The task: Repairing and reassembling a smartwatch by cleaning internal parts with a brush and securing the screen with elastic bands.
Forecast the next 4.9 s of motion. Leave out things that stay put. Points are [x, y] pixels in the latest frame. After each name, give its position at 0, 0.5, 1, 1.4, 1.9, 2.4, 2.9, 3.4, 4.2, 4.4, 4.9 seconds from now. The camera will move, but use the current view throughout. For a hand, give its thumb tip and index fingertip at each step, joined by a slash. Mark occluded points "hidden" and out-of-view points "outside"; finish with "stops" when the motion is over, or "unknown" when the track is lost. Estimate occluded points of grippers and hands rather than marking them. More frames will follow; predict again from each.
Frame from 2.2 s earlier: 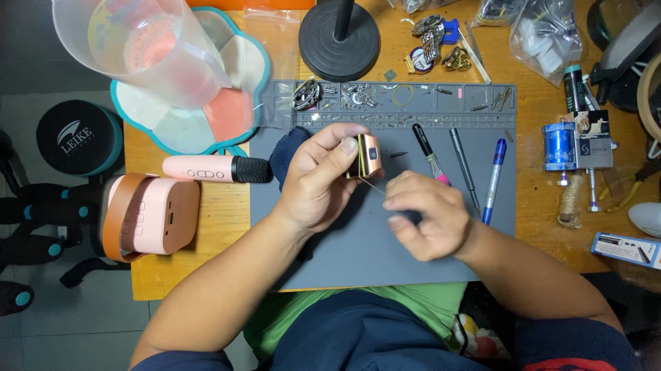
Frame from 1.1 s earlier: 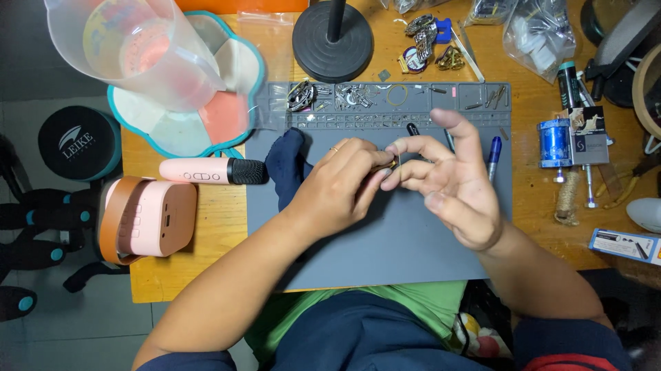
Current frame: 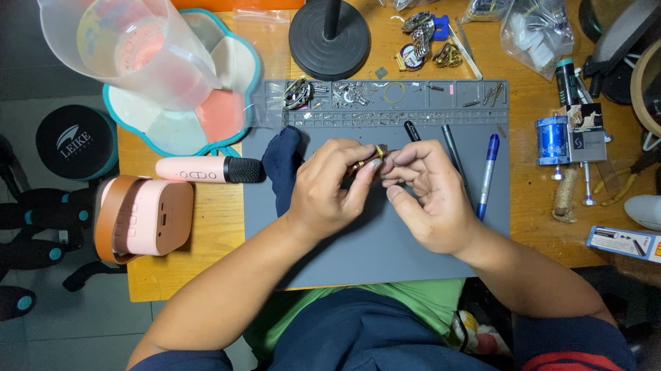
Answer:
rose-gold smartwatch body: [368, 162] [372, 155] [368, 155] [375, 159] [376, 157] [385, 150] [386, 151] [352, 119] [345, 123] [359, 137] [384, 162]
yellow elastic band: [393, 92] [393, 92] [393, 92] [393, 92] [393, 92] [393, 92] [393, 92] [393, 92] [392, 96] [396, 114] [409, 151]
yellow elastic band: [379, 151] [382, 149] [378, 154] [385, 155] [386, 152] [399, 148] [400, 149] [365, 118] [341, 118] [355, 131] [384, 160]
left hand: [373, 161]/[373, 148] [375, 157]/[373, 147] [361, 151]/[368, 135] [369, 156]/[372, 140] [370, 154]/[376, 135] [384, 175]/[376, 121] [376, 171]/[376, 123] [353, 139]/[342, 95] [349, 144]/[342, 95] [359, 149]/[361, 104] [385, 172]/[390, 143]
right hand: [392, 185]/[400, 163] [399, 182]/[416, 160] [371, 183]/[387, 128] [386, 170]/[388, 133] [393, 169]/[388, 135] [398, 165]/[399, 124] [397, 168]/[398, 126] [428, 121]/[421, 100] [404, 95]/[412, 98] [405, 108]/[406, 100] [415, 139]/[424, 134]

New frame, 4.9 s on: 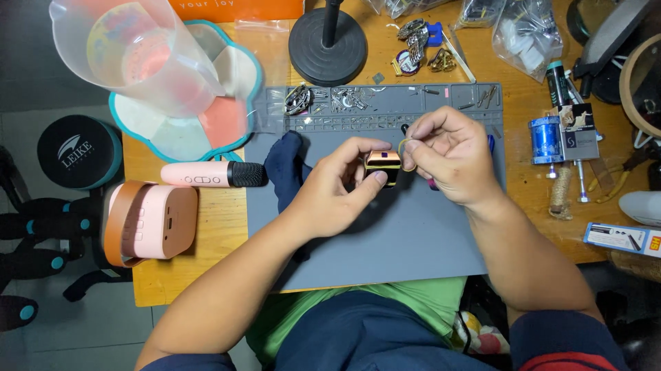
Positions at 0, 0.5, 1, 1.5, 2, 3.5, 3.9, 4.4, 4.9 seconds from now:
rose-gold smartwatch body: [382, 166] [388, 176] [389, 179] [386, 177] [387, 183] [390, 169] [384, 173] [351, 143] [355, 142]
yellow elastic band: [406, 155] [404, 158] [408, 142] [397, 169] hidden [398, 166] [394, 163] [361, 162] [358, 173]
yellow elastic band: [382, 164] [388, 173] [389, 177] [384, 179] [385, 187] hidden hidden [348, 139] [353, 140]
left hand: [383, 175]/[388, 147] [386, 186]/[384, 137] [382, 190]/[387, 145] [379, 189]/[389, 164] [380, 196]/[387, 169] [378, 176]/[389, 152] [378, 178]/[392, 162] [348, 145]/[342, 117] [353, 147]/[348, 118]
right hand: [412, 143]/[420, 138] [410, 156]/[421, 127] [412, 149]/[421, 133] [400, 170]/[401, 165] [401, 173]/[398, 168] [397, 185]/[420, 110] [393, 185]/[414, 120] [373, 192]/[366, 183] [366, 203]/[356, 203]

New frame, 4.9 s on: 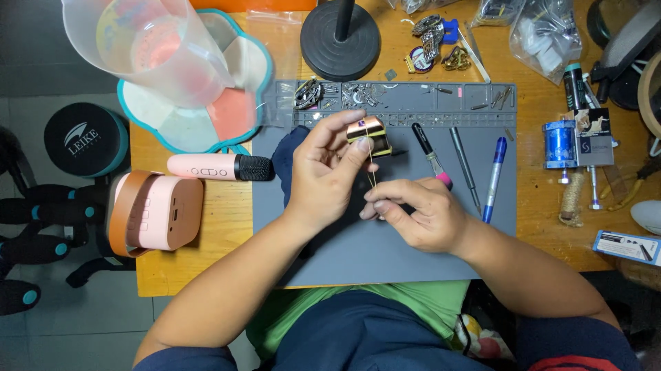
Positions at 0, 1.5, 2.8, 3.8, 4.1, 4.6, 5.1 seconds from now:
rose-gold smartwatch body: [369, 137] [372, 140] [398, 175] [405, 173] [399, 177] [389, 165] [361, 132]
yellow elastic band: [371, 168] [384, 163] [397, 173] [405, 170] [400, 182] [407, 174] [367, 154]
yellow elastic band: [367, 134] [370, 131] [397, 170] [403, 168] [400, 169] [379, 145] [357, 120]
left hand: [366, 141]/[362, 112] [369, 138]/[366, 109] [392, 173]/[401, 142] [390, 176]/[404, 148] [391, 176]/[402, 154] [384, 167]/[393, 147] [352, 123]/[351, 101]
right hand: [378, 199]/[368, 199] [394, 173]/[388, 182] [432, 154]/[419, 115] [463, 164]/[463, 102] [432, 185]/[434, 123] [420, 187]/[422, 146] [387, 187]/[391, 161]

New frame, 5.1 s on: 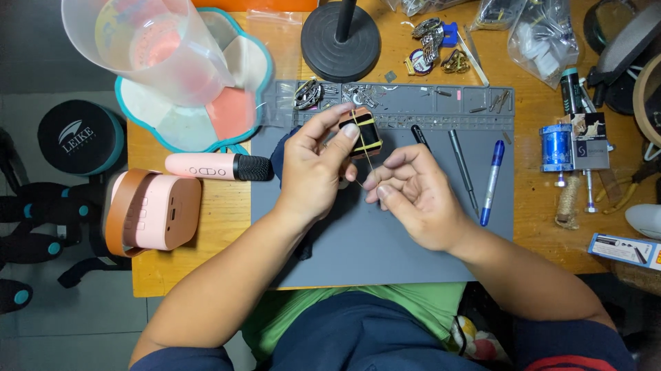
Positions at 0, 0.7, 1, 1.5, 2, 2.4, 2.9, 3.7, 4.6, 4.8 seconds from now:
rose-gold smartwatch body: [360, 133] [370, 142] [389, 186] [387, 165] [399, 164] [400, 159] [394, 152] [373, 145] [356, 129] [355, 133]
yellow elastic band: [367, 156] [372, 163] [401, 190] [413, 166] [407, 162] [399, 153] [390, 144] [376, 147] [359, 148] [351, 145]
yellow elastic band: [357, 122] [369, 127] [391, 183] [390, 161] hidden hidden hidden hidden [356, 118] [356, 119]
left hand: [352, 124]/[351, 102] [355, 132]/[364, 107] [377, 175]/[394, 154] [380, 161]/[392, 139] [385, 168]/[406, 148] [387, 176]/[408, 149] [385, 169]/[401, 145] [368, 148]/[367, 134] [344, 119]/[342, 100] [344, 119]/[346, 102]
right hand: [386, 189]/[390, 163] [391, 186]/[392, 153] [455, 173]/[435, 144] [512, 170]/[449, 78] [488, 190]/[463, 90] [423, 189]/[433, 108] [396, 212]/[442, 125] [366, 217]/[376, 181] [361, 196]/[368, 170] [353, 219]/[348, 202]

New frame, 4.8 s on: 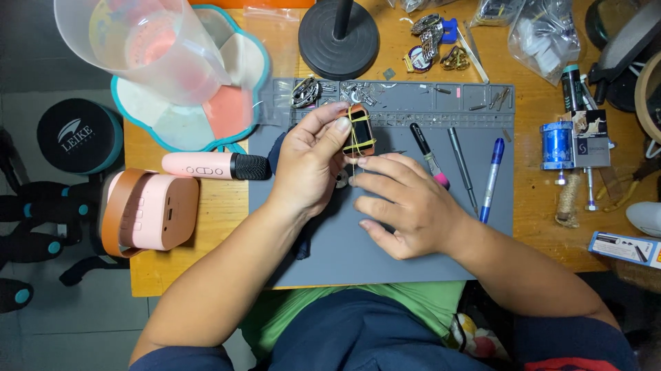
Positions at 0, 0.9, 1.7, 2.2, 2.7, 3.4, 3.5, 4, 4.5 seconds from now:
rose-gold smartwatch body: [357, 132] [369, 140] [368, 147] [384, 148] [387, 150] [398, 159] [399, 163] [403, 165] [403, 168]
yellow elastic band: [354, 144] [366, 153] [365, 161] [386, 161] [391, 150] [400, 155] [401, 159] [412, 162] [413, 165]
yellow elastic band: [358, 118] [370, 127] [370, 134] hidden hidden hidden hidden hidden hidden
left hand: [346, 118]/[349, 101] [355, 126]/[365, 112] [355, 129]/[368, 114] [371, 153]/[373, 121] [376, 157]/[386, 136] [376, 168]/[394, 142] [375, 172]/[396, 146] [374, 174]/[401, 148] [380, 178]/[403, 152]
right hand: [356, 218]/[351, 201] [372, 194]/[370, 162] [375, 204]/[383, 180] [461, 152]/[425, 88] [467, 160]/[435, 75] [445, 169]/[448, 84] [434, 177]/[450, 87] [449, 172]/[446, 89] [458, 178]/[440, 98]

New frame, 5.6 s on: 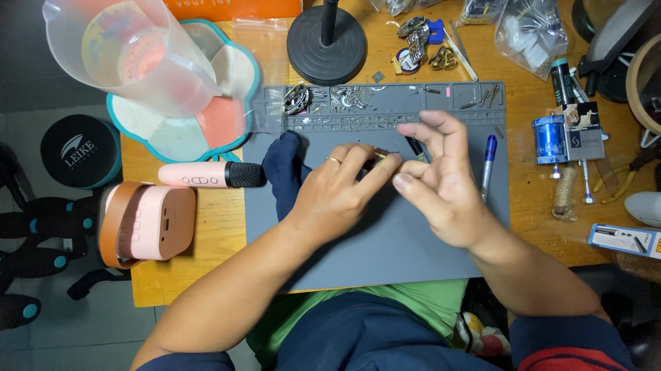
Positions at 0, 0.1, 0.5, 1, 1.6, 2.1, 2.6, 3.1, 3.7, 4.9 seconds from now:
rose-gold smartwatch body: [377, 159] [374, 156] [375, 156] [378, 157] [395, 175] [386, 151] [385, 151] [384, 155] [402, 128] [386, 147]
yellow elastic band: [380, 155] [376, 152] [377, 154] [379, 156] [395, 175] [386, 151] [384, 152] [384, 157] [402, 129] [386, 147]
yellow elastic band: hidden hidden hidden [376, 146] [406, 181] [399, 152] [397, 149] [396, 153] [415, 121] [392, 137]
left hand: [381, 178]/[397, 154] [382, 173]/[394, 148] [361, 160]/[372, 132] [368, 157]/[369, 125] [381, 189]/[374, 172] [371, 170]/[360, 145] [375, 169]/[362, 149] [371, 173]/[360, 157] [375, 158]/[368, 120] [369, 150]/[379, 145]
right hand: [401, 184]/[424, 113] [409, 176]/[430, 108] [427, 173]/[458, 110] [395, 163]/[389, 133] [415, 163]/[395, 153] [400, 177]/[418, 130] [395, 170]/[410, 153] [398, 170]/[409, 158] [409, 133]/[404, 105] [401, 154]/[389, 116]

